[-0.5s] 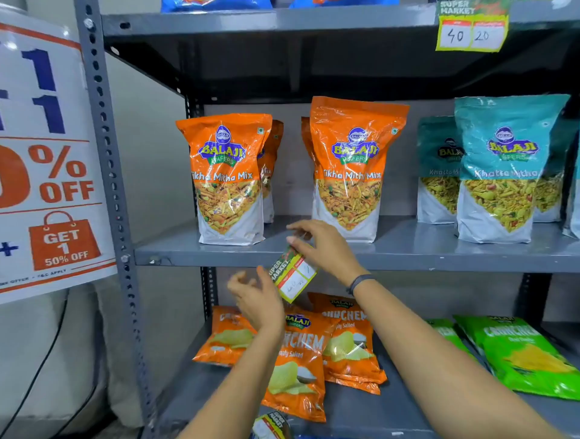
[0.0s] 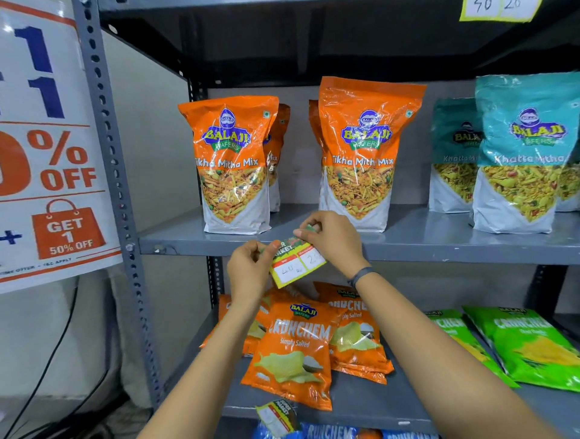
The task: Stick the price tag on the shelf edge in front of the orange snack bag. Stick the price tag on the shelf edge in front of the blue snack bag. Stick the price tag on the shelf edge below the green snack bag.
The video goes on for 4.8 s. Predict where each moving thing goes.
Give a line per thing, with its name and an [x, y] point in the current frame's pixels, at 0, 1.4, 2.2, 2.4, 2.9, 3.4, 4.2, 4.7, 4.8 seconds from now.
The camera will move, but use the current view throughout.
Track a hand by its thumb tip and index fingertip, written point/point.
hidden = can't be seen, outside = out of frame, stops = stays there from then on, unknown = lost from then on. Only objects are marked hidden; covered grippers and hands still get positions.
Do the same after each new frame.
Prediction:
yellow-bordered price tag: hidden outside outside outside outside outside [578, 270] stops
left hand: [275, 241]/[271, 260] [327, 240]/[315, 236] outside outside outside outside outside/[553, 357] [532, 421]/[509, 419] [533, 418]/[516, 420]
right hand: [294, 229]/[301, 230] [373, 243]/[376, 237] outside outside outside outside outside outside outside

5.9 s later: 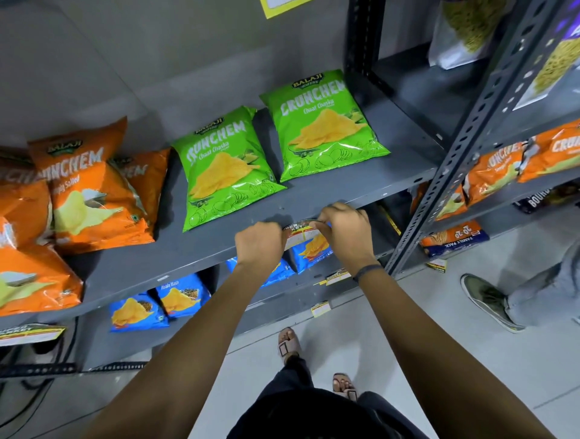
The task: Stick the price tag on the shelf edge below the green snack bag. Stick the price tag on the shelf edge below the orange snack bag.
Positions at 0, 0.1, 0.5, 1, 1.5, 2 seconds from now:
yellow-bordered price tag: [301, 234] [302, 234] [298, 236] [289, 239] stops
yellow-bordered price tag: [29, 335] [29, 335] [29, 335] [29, 335] [69, 320] [90, 329]
left hand: [280, 228]/[270, 236] [288, 225]/[270, 235] [284, 226]/[263, 237] [27, 307]/[24, 315] [11, 320]/[8, 325] [32, 337]/[32, 342]
right hand: [314, 223]/[323, 225] [314, 220]/[324, 224] [309, 231]/[327, 229] [111, 307]/[121, 329] [41, 334]/[54, 332] [69, 329]/[80, 332]

